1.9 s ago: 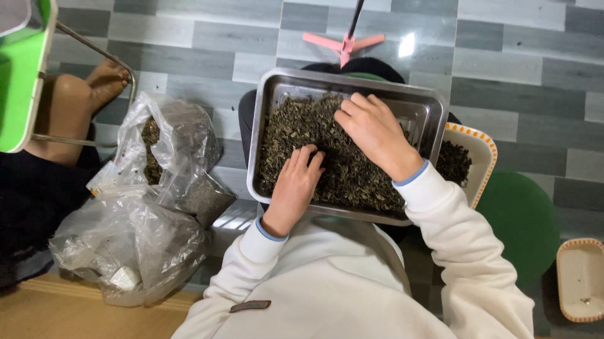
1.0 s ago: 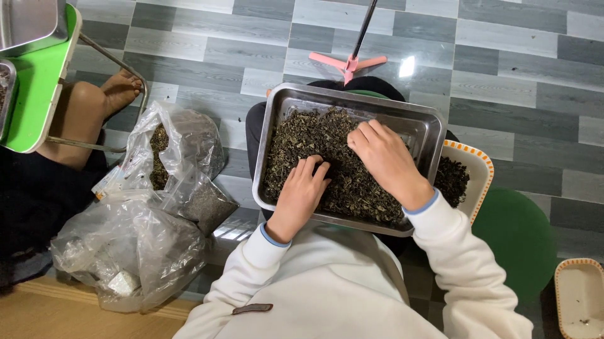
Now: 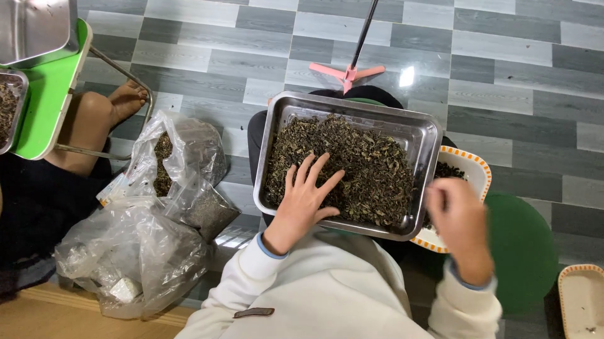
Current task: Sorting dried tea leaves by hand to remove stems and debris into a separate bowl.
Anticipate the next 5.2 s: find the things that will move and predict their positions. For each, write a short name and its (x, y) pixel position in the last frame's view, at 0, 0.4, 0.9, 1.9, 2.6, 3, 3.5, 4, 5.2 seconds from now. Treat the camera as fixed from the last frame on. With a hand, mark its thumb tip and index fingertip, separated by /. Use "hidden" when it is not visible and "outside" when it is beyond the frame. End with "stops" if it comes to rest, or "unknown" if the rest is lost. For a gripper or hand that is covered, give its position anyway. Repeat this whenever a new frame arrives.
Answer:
left hand: (338, 212)/(342, 174) (327, 195)/(335, 175) (319, 181)/(332, 171) (337, 186)/(342, 165) (326, 156)/(333, 152) (341, 169)/(342, 163) (339, 171)/(339, 161) (330, 160)/(330, 156) (325, 180)/(324, 178)
right hand: (429, 190)/(433, 188) (480, 224)/(485, 227) (386, 219)/(397, 172) (355, 180)/(355, 160) (392, 167)/(406, 147) (357, 174)/(354, 164) (353, 174)/(354, 165) (347, 177)/(345, 174) (348, 174)/(348, 174)

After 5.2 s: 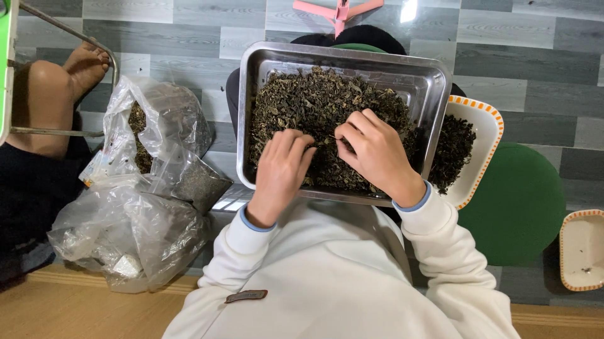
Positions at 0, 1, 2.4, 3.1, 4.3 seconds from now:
left hand: (313, 147)/(312, 144) (330, 137)/(330, 140) (324, 158)/(324, 133) (301, 155)/(326, 133) (302, 122)/(308, 115)
right hand: (340, 137)/(340, 138) (346, 146)/(350, 141) (477, 164)/(483, 167) (417, 166)/(425, 158) (351, 156)/(353, 145)

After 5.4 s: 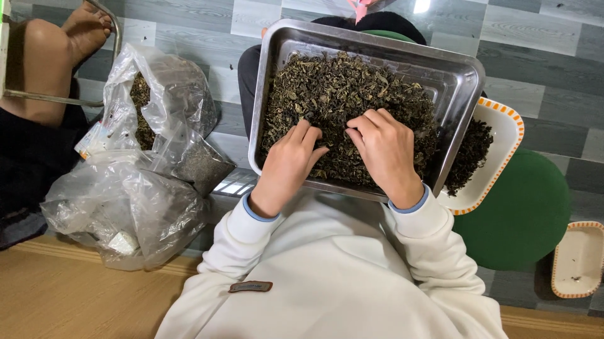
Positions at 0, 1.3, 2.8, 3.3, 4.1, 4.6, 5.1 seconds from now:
left hand: (327, 150)/(318, 139) (317, 130)/(310, 135) (346, 128)/(344, 132) (329, 137)/(334, 132) (336, 142)/(329, 144) (339, 157)/(328, 160) (321, 158)/(310, 142)
right hand: (351, 130)/(352, 126) (507, 177)/(514, 175) (359, 141)/(363, 139) (355, 142)/(361, 137) (355, 143)/(355, 144) (347, 155)/(347, 159) (512, 176)/(509, 175)

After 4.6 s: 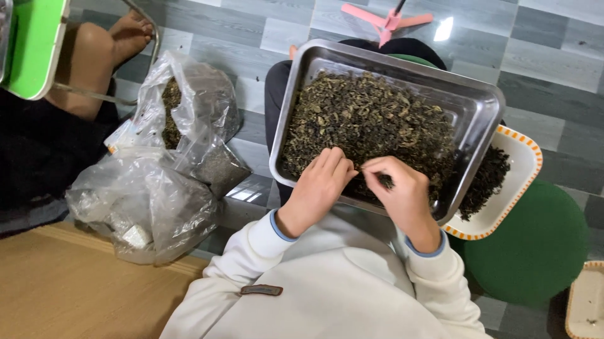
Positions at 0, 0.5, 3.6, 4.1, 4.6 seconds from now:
left hand: (358, 170)/(346, 172) (338, 170)/(330, 154) (349, 165)/(335, 165) (347, 168)/(335, 167) (342, 169)/(339, 161)
right hand: (366, 169)/(365, 172) (529, 204)/(527, 203) unknown

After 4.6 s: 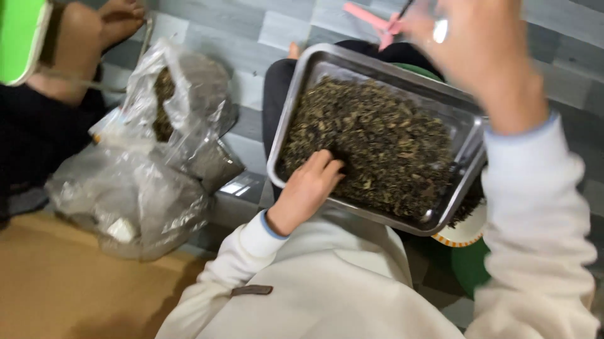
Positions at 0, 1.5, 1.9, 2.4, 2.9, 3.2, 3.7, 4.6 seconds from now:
pile of dried green-brown tea leaves: (370, 148) (363, 146) (367, 144) (369, 144) (369, 144) (368, 142) (367, 134) (366, 141)
left hand: (340, 176)/(338, 168) (335, 183)/(317, 149) (345, 178)/(336, 144) (346, 180)/(344, 146) (342, 182)/(337, 157) (345, 185)/(340, 158) (359, 194)/(351, 154) (356, 174)/(353, 155)
right hand: (384, 44)/(394, 27) (349, 134)/(351, 118) (360, 145)/(362, 125) (349, 123)/(349, 114) (331, 116)/(330, 101) (338, 116)/(336, 107) (304, 140)/(312, 129) (368, 138)/(373, 140)

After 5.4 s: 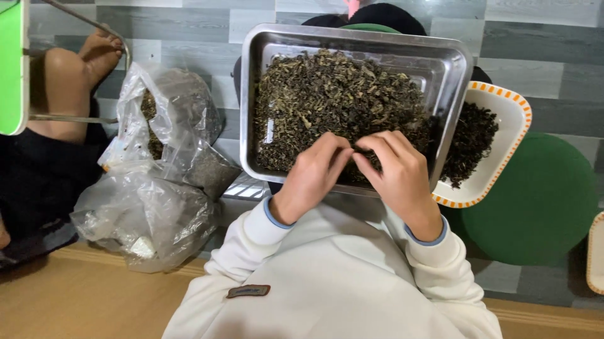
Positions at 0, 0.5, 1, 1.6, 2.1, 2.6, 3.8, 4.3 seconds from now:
left hand: (353, 151)/(351, 150) (317, 154)/(315, 154) (296, 119)/(278, 105) (288, 121)/(291, 112) (313, 127)/(310, 120) (311, 128)/(309, 125) (303, 134)/(301, 130) (319, 148)/(311, 135)
right hand: (357, 149)/(359, 146) (399, 149)/(401, 154) (494, 161)/(498, 167) (377, 150)/(385, 148) (380, 153)/(386, 153) (381, 154)/(387, 154) (347, 129)/(348, 131) (358, 140)/(358, 144)

